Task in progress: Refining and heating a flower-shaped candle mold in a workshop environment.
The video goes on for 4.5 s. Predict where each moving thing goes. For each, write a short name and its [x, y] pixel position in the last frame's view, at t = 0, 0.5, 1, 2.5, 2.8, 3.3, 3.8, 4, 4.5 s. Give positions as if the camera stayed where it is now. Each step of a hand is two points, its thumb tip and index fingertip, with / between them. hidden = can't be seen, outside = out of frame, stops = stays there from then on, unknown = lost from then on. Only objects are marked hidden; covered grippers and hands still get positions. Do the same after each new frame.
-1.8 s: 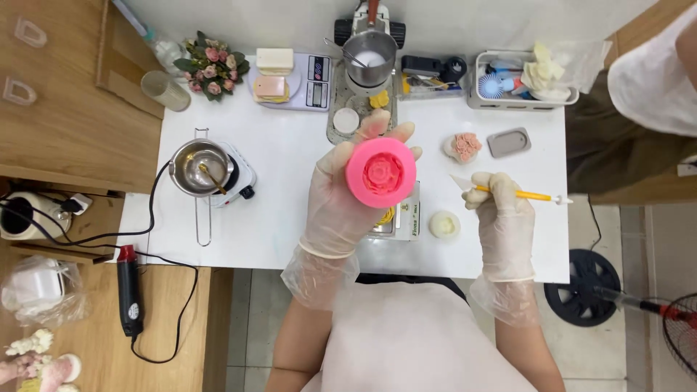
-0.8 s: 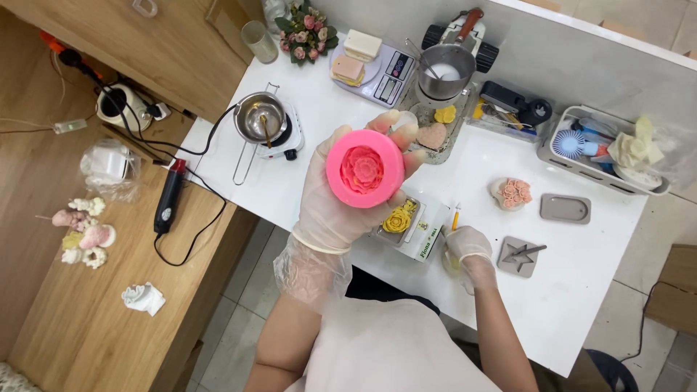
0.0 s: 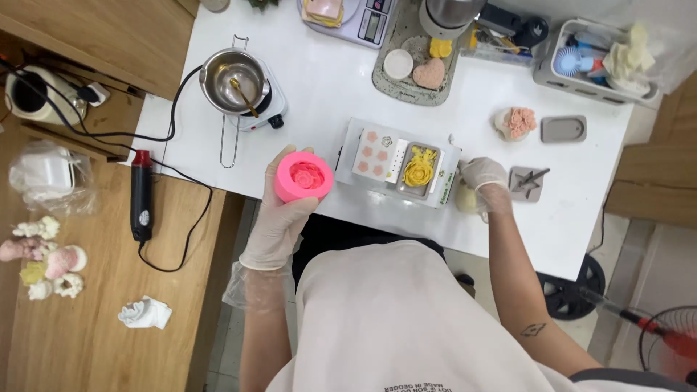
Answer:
pink silicone flower mold: [304, 177] [304, 202] [308, 207] [335, 209] [339, 208] [353, 205] [360, 203] [365, 201] [367, 202]
small grey tray with yellow wax flowers: [418, 170] [418, 170] [437, 161] [444, 166] [443, 167] [448, 168] [448, 171] [444, 172] [449, 180]
left hand: [314, 203]/[292, 149] [305, 225]/[305, 181] [308, 228]/[311, 185] [345, 235]/[337, 183] [350, 233]/[342, 182] [364, 230]/[355, 179] [374, 225]/[361, 175] [380, 223]/[367, 175] [380, 223]/[367, 178]
right hand: [460, 161]/[467, 177] [412, 188]/[426, 175] [410, 185]/[416, 177] [458, 157]/[466, 155] [464, 156]/[467, 160] [471, 162]/[463, 146] [457, 190]/[465, 189] [442, 197]/[449, 202] [458, 197]/[458, 199]

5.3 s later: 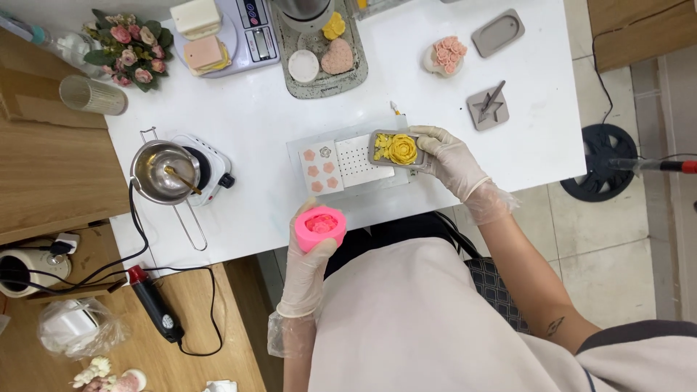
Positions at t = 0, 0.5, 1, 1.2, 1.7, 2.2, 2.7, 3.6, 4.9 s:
pink silicone flower mold: [320, 228] [337, 223] [336, 219] [329, 226] [328, 202] [368, 149] [366, 149] [353, 147] [353, 147]
small grey tray with yellow wax flowers: [397, 149] [389, 86] [302, 57] [291, 52] [289, 54] [296, 59] stops
black heat gun with red nozzle: [156, 306] [156, 306] [156, 306] [156, 306] [156, 306] [156, 306] [156, 306] [152, 281] [364, 236]
left hand: [336, 242]/[312, 202] [358, 239]/[327, 195] [359, 235]/[323, 195] [351, 238]/[316, 202] [353, 207]/[307, 187] [387, 157]/[346, 131] [374, 171]/[346, 119] [180, 291]/[166, 306] outside
right hand: [422, 139]/[411, 131] [408, 75]/[397, 69] [314, 35]/[303, 34] [294, 34]/[283, 26] [289, 42]/[275, 24] [301, 33]/[295, 22] [380, 46]/[370, 33] [166, 328]/[165, 317] [343, 218]/[435, 162]

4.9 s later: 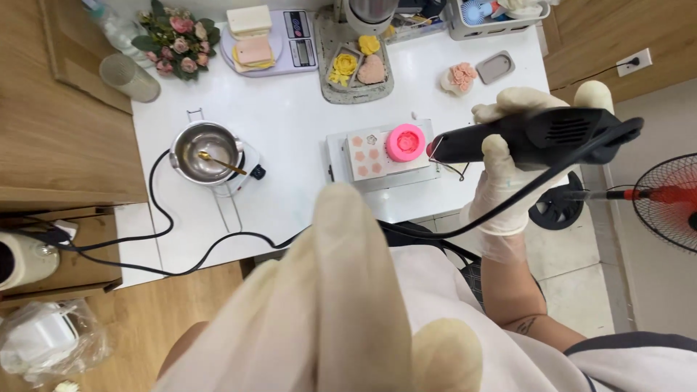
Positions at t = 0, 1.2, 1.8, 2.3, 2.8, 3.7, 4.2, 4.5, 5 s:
black heat gun with red nozzle: [523, 139] [470, 95] [487, 112] [492, 129] [476, 127] [436, 171] [429, 194] [431, 194] [422, 185]
left hand: [426, 298]/[352, 207] [380, 255]/[361, 256] [407, 235]/[383, 232] [433, 201]/[388, 145] [439, 239]/[430, 180] [239, 211]/[296, 199] [218, 213]/[279, 195] [223, 208]/[282, 192] [221, 201]/[280, 188]
right hand: [484, 140]/[552, 101] [439, 108]/[463, 85] [434, 133]/[454, 103] [440, 159]/[450, 128] [433, 160]/[445, 133] [422, 201]/[449, 177] [408, 219]/[430, 192] [410, 220]/[432, 192] [402, 218]/[425, 189]

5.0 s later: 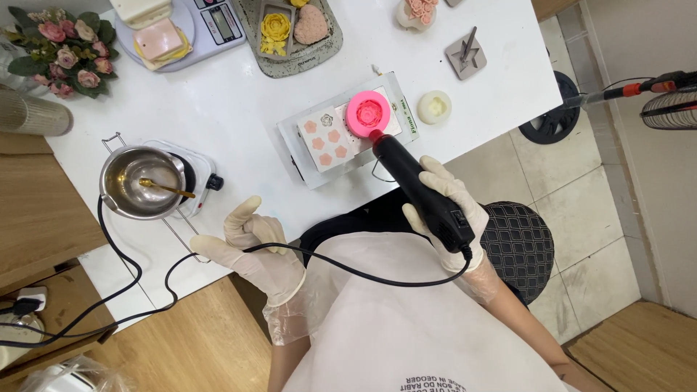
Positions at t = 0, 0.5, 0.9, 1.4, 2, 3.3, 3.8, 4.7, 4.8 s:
black heat gun with red nozzle: [421, 191] [416, 188] [426, 179] [410, 180] [385, 179] [418, 156] [430, 149] [427, 131] [426, 122]
left hand: [195, 247]/[259, 207] [195, 235]/[259, 200] [194, 230]/[262, 197] [187, 230]/[256, 196] [173, 236]/[240, 199] [187, 225]/[255, 196] [209, 222]/[273, 196] [202, 224]/[268, 195] [201, 226]/[267, 195]
right hand: [404, 208]/[423, 173] [398, 207]/[419, 173] [408, 196]/[430, 164] [393, 198]/[412, 164] [367, 194]/[385, 159] [397, 168]/[424, 136] [412, 158]/[441, 126] [405, 142]/[438, 113] [403, 128]/[434, 97]

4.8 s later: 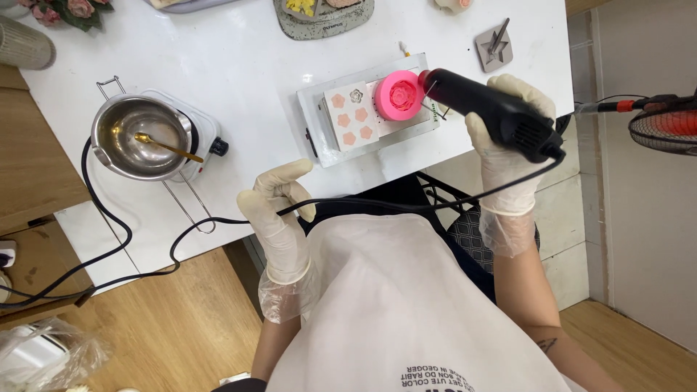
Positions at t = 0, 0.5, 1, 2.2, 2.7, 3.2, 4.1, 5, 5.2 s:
black heat gun with red nozzle: [490, 113] [435, 34] hidden [355, 58] [355, 75] [491, 129] [459, 146] [459, 145] [468, 149]
left hand: [241, 200]/[304, 171] [220, 157]/[287, 127] [223, 141]/[282, 109] [212, 258]/[242, 208] [229, 272]/[256, 214] [247, 260]/[286, 219] [263, 254]/[300, 216] [265, 257]/[301, 221] [266, 258]/[303, 222]
right hand: [462, 116]/[505, 88] [432, 2]/[451, 1] unknown

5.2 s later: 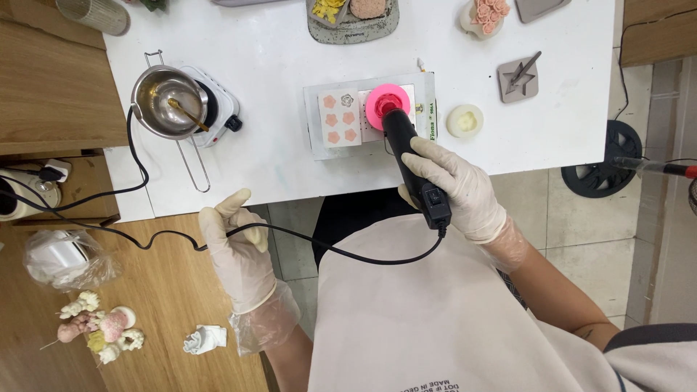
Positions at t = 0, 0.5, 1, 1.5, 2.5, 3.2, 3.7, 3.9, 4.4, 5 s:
black heat gun with red nozzle: [415, 166] [403, 46] [342, 28] [340, 24] [325, 40] [366, 36] [395, 62] [398, 68] stops
left hand: [201, 215]/[246, 196] [174, 223]/[223, 199] [162, 219]/[207, 189] [160, 215]/[206, 188] [143, 222]/[185, 193] [153, 202]/[201, 176] [163, 201]/[210, 177] stops
right hand: [410, 192]/[405, 158] [374, 66]/[393, 23] [309, 40]/outside [303, 38]/outside [300, 62]/[306, 18] [334, 48]/[349, 14] [372, 73]/[388, 45] [379, 77]/[392, 50] [371, 83]/[389, 51] [373, 84]/[393, 52]

